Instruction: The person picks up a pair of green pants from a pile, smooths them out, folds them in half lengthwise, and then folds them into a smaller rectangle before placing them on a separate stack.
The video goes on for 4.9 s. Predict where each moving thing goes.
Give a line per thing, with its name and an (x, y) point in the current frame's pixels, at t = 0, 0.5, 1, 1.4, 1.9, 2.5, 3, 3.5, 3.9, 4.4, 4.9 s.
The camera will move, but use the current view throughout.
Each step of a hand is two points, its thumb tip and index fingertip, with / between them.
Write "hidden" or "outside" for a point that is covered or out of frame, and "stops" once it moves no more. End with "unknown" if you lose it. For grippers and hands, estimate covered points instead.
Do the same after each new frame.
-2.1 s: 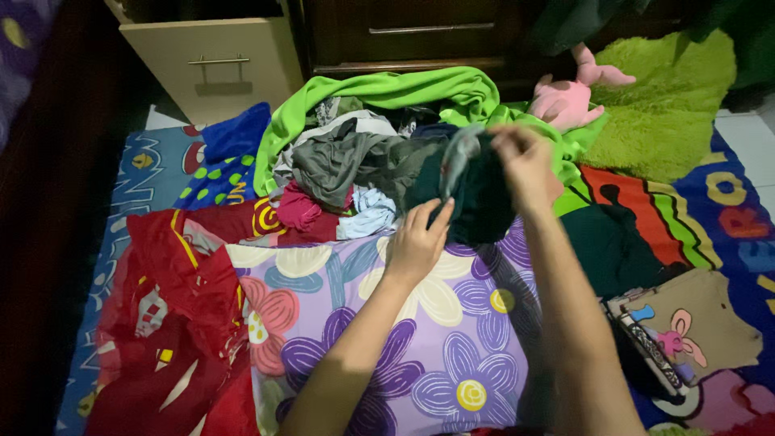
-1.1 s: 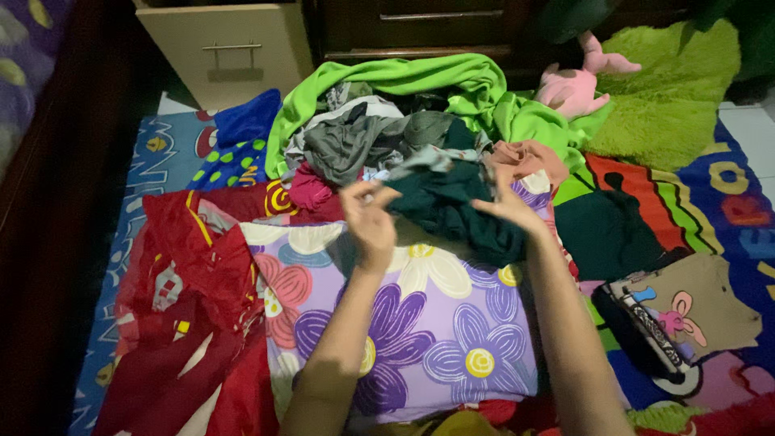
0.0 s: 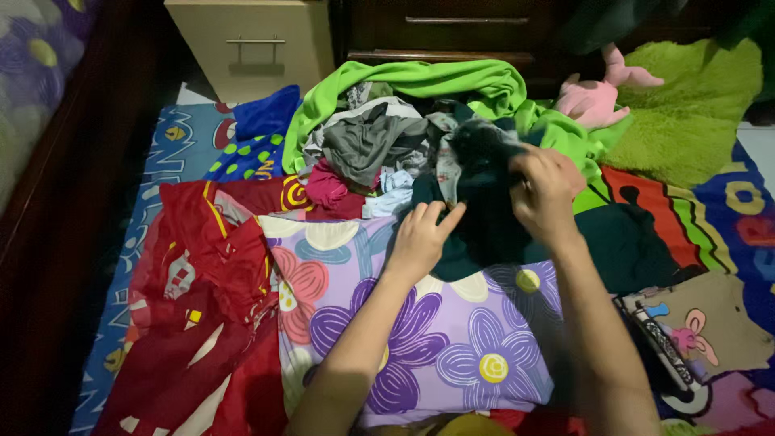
dark green pants with floral sash: (482, 203) (474, 225) (455, 237) (500, 279) (499, 271) (623, 130) (495, 282) (474, 283) (458, 277) (471, 289) (475, 268)
left hand: (435, 233)/(461, 205) (436, 224)/(416, 199) (358, 219)/(361, 209) (399, 255)/(402, 243) (430, 225)/(436, 206) (349, 50)/(345, 12) (317, 161)/(336, 152) (425, 261)/(413, 235) (355, 303)/(346, 250) (408, 202)/(374, 200) (382, 163)/(379, 158)
right hand: (516, 189)/(510, 170) (461, 286)/(456, 290) (534, 237)/(533, 221) (583, 257)/(588, 243) (583, 244)/(575, 230) outside (556, 272)/(554, 250) (508, 232)/(524, 217) (539, 227)/(570, 227) (590, 272)/(579, 266) (583, 197)/(588, 184)

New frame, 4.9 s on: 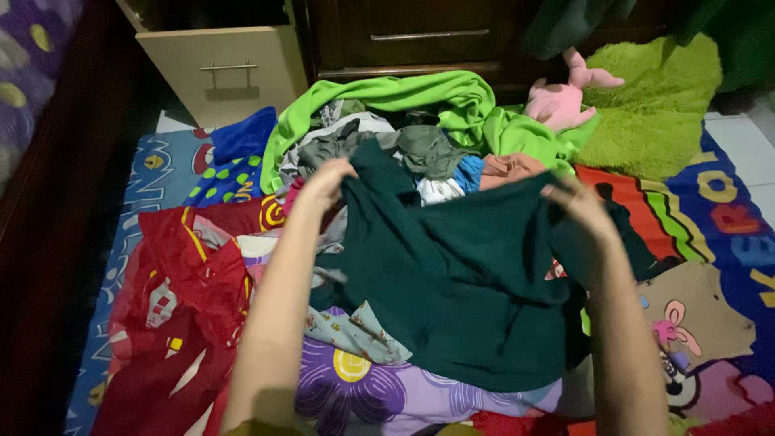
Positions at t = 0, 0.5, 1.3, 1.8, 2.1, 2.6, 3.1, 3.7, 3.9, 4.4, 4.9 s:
dark green pants with floral sash: (451, 269) (501, 97) (443, 252) (447, 240) (441, 238) (445, 246) (437, 248) (457, 217) (460, 239) (454, 249) (456, 237)
left hand: (354, 174)/(351, 169) (238, 6)/outside (291, 300)/(298, 294) (340, 248)/(301, 237) (336, 242)/(324, 237) (346, 244)/(347, 238) (252, 259)/(288, 235) (284, 250)/(311, 238) (317, 246)/(302, 240) (412, 259)/(392, 176) (393, 183)/(390, 153)
right hand: (547, 193)/(551, 180) outside (598, 277)/(586, 266) (407, 241)/(409, 235) (362, 226)/(375, 216) (325, 243)/(314, 233) (332, 244)/(356, 233) (475, 188)/(463, 175) (461, 206)/(449, 195) (437, 217)/(424, 200) (499, 250)/(485, 226)

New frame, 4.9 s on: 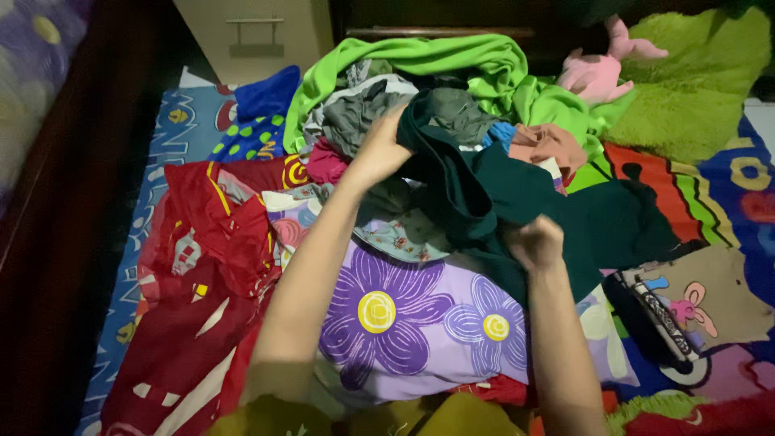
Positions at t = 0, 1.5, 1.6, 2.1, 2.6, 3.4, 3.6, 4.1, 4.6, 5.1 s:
dark green pants with floral sash: (484, 200) (483, 196) (468, 183) (510, 178) (474, 231) (476, 232) (471, 237) (470, 232) stops
left hand: (424, 139)/(424, 106) (451, 111)/(448, 103) (396, 73)/(408, 64) (308, 56)/(323, 31) (423, 244)/(398, 198) (427, 212)/(417, 195) (429, 193)/(447, 196) (438, 230)/(440, 220) (417, 210)/(402, 194) (436, 225)/(434, 213)
right hand: (528, 217)/(514, 193) (527, 186)/(512, 144) (542, 201)/(528, 167) (723, 179)/(711, 131) (505, 233)/(509, 212) (453, 291)/(454, 264) (471, 222)/(468, 225) (485, 196)/(473, 188) (440, 224)/(439, 212) (463, 216)/(461, 208)

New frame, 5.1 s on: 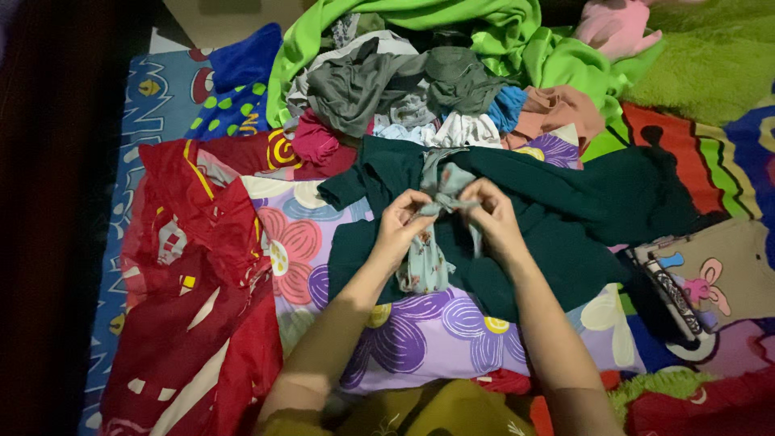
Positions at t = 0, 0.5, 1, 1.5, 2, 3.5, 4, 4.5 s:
left hand: (434, 218)/(432, 204) (437, 218)/(431, 212) (441, 216)/(425, 206) (437, 223)/(434, 205) (442, 223)/(439, 212) (450, 236)/(452, 226) (457, 235)/(456, 224) (451, 232)/(462, 221)
right hand: (463, 208)/(462, 200) (445, 211)/(449, 202) (448, 209)/(451, 201) (448, 222)/(451, 206) (451, 221)/(457, 212) (456, 235)/(459, 222) (464, 229)/(462, 222) (459, 226)/(459, 220)

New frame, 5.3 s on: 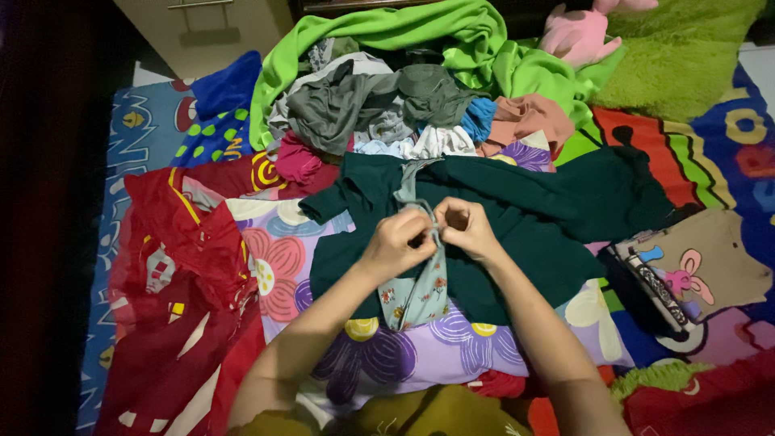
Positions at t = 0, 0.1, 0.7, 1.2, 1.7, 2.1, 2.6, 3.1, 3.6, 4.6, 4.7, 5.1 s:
left hand: (433, 238)/(426, 231) (425, 232)/(423, 226) (428, 236)/(427, 232) (429, 243)/(429, 237) (424, 238)/(431, 226) (421, 242)/(433, 224) (428, 245)/(435, 227) (431, 244)/(437, 225) (404, 231)/(397, 234) (374, 237)/(369, 177) (353, 212)/(355, 179) (425, 278)/(415, 241)
right hand: (439, 232)/(439, 225) (440, 231)/(441, 220) (432, 238)/(436, 222) (437, 236)/(439, 228) (434, 234)/(425, 221) (429, 238)/(431, 234) (432, 234)/(430, 230) (434, 229)/(438, 230) (482, 211)/(483, 205) (582, 190)/(607, 166) (530, 200)/(542, 177) (498, 179)/(506, 139)

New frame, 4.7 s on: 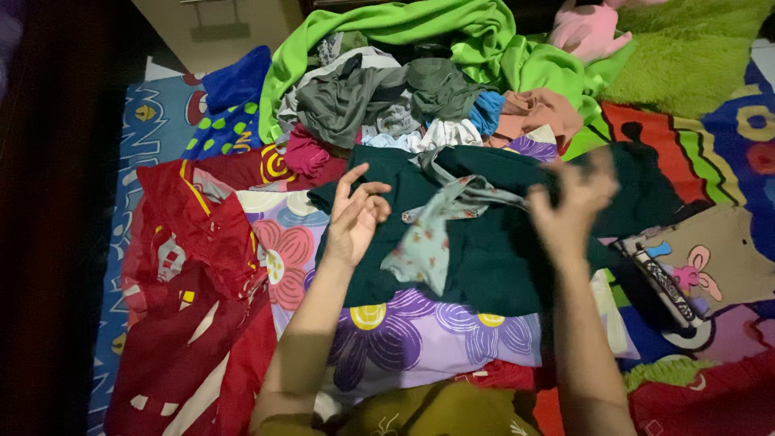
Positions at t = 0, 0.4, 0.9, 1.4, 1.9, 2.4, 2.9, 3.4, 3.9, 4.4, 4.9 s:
dark green pants with floral sash: (460, 228) (457, 225) (456, 229) (461, 227) (472, 167) (457, 150) (440, 188) (446, 179) (435, 214) (433, 213) (450, 181)
left hand: (360, 203)/(362, 171) (431, 270)/(421, 233) (423, 243)/(416, 240) (368, 167)/(325, 157) (336, 62)/(329, 60) (275, 184)/(280, 155) (322, 232)/(313, 212) (279, 215)/(269, 202) (311, 304)/(313, 272) (311, 305)/(293, 288) (278, 168)/(298, 163)
right hand: (537, 193)/(549, 169) (505, 172)/(513, 132) (575, 177)/(582, 168) (566, 177)/(576, 170) (610, 91)/(615, 70) (637, 196)/(653, 156) (548, 257)/(565, 214) (624, 222)/(634, 199) (517, 329)/(509, 286) (568, 294)/(552, 260) (645, 178)/(634, 155)

